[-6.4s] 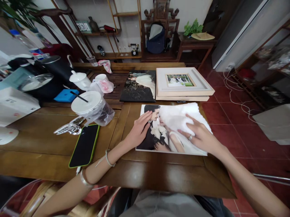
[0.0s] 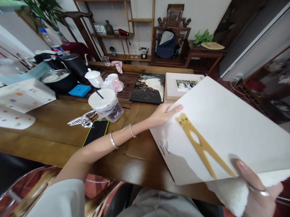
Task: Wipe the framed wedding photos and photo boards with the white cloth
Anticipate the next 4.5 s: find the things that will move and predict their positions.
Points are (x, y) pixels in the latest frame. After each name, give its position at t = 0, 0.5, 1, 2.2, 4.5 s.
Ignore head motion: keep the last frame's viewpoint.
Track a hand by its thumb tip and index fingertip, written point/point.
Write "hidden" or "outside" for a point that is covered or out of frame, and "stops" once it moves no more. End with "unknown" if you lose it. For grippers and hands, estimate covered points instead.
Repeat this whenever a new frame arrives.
white cloth: (238, 192) (235, 182) (232, 174) (227, 179) (212, 140)
white-backed wedding photo board with gold stand: (211, 134) (194, 145) (184, 144) (184, 142) (177, 138)
left hand: (183, 107)/(175, 115) (185, 114)/(171, 120) (180, 119)/(168, 119) (177, 157)/(181, 130) (163, 132)/(160, 119)

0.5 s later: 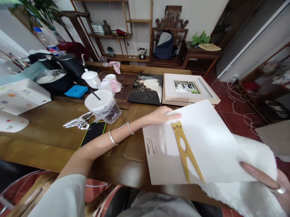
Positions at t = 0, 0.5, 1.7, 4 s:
white cloth: (233, 183) (230, 174) (225, 180) (210, 141)
white-backed wedding photo board with gold stand: (193, 146) (182, 145) (183, 143) (176, 139)
left hand: (183, 115)/(169, 121) (179, 120)/(166, 120) (176, 158)/(180, 131) (161, 133)/(159, 120)

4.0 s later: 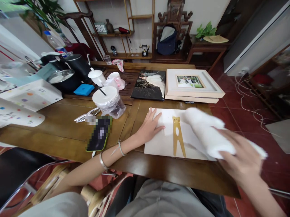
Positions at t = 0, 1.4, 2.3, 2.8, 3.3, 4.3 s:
white cloth: (213, 134) (213, 154) (214, 158) (198, 114) (207, 153) (189, 153)
left hand: (164, 127)/(162, 114) (159, 123)/(161, 114) unknown
right hand: (211, 145)/(208, 145) (225, 180)/(209, 177) (223, 186)/(206, 180) (192, 124)/(189, 125) (220, 179)/(204, 179) (195, 178)/(179, 176)

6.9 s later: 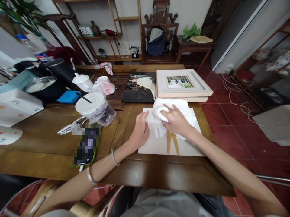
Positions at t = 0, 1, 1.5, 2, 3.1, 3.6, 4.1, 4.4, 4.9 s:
white cloth: (172, 115) (174, 119) (183, 149) (167, 117) (201, 142) (196, 119) (202, 142) (190, 113) (201, 149)
left hand: (147, 122)/(149, 112) (144, 127)/(151, 116) (150, 126)/(153, 117) (152, 127)/(155, 120) (152, 127)/(155, 118) (153, 127)/(157, 119) stops
right hand: (166, 122)/(158, 117) (163, 133)/(156, 125) (188, 173)/(178, 174) (160, 116)/(159, 118) (216, 159)/(203, 155) (196, 135)/(191, 136) (215, 156)/(202, 154) (185, 124)/(180, 123) (218, 174)/(198, 167)

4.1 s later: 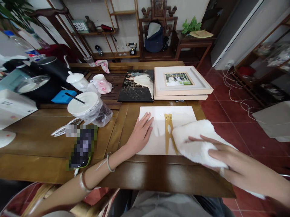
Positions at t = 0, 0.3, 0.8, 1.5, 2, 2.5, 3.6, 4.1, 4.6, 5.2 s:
white cloth: (202, 142) (189, 112) (201, 149) (191, 111) (190, 112) (188, 112) (182, 114) (190, 150) (180, 119) (185, 149)
right hand: (215, 157)/(202, 154) (184, 124)/(179, 122) (218, 176)/(197, 168) (195, 126)/(183, 124) unknown

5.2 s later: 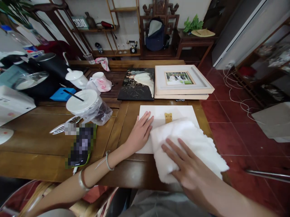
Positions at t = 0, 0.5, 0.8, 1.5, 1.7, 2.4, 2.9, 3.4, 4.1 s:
white cloth: (185, 148) (176, 120) (176, 119) (174, 123) (175, 116) (178, 150) (173, 117) (174, 146) (174, 117)
left hand: (152, 127)/(156, 117) (152, 126)/(156, 118) (150, 125)/(155, 116) (146, 126)/(154, 115) (146, 125)/(154, 115) (147, 125)/(154, 115) (146, 124)/(152, 114) stops
right hand: (171, 169)/(169, 170) (179, 131)/(166, 127) (168, 133)/(160, 128) (178, 145)/(165, 141) (171, 130)/(161, 122) (172, 177)/(165, 173) (167, 126)/(159, 120) (161, 168)/(160, 169) (172, 129)/(163, 123)

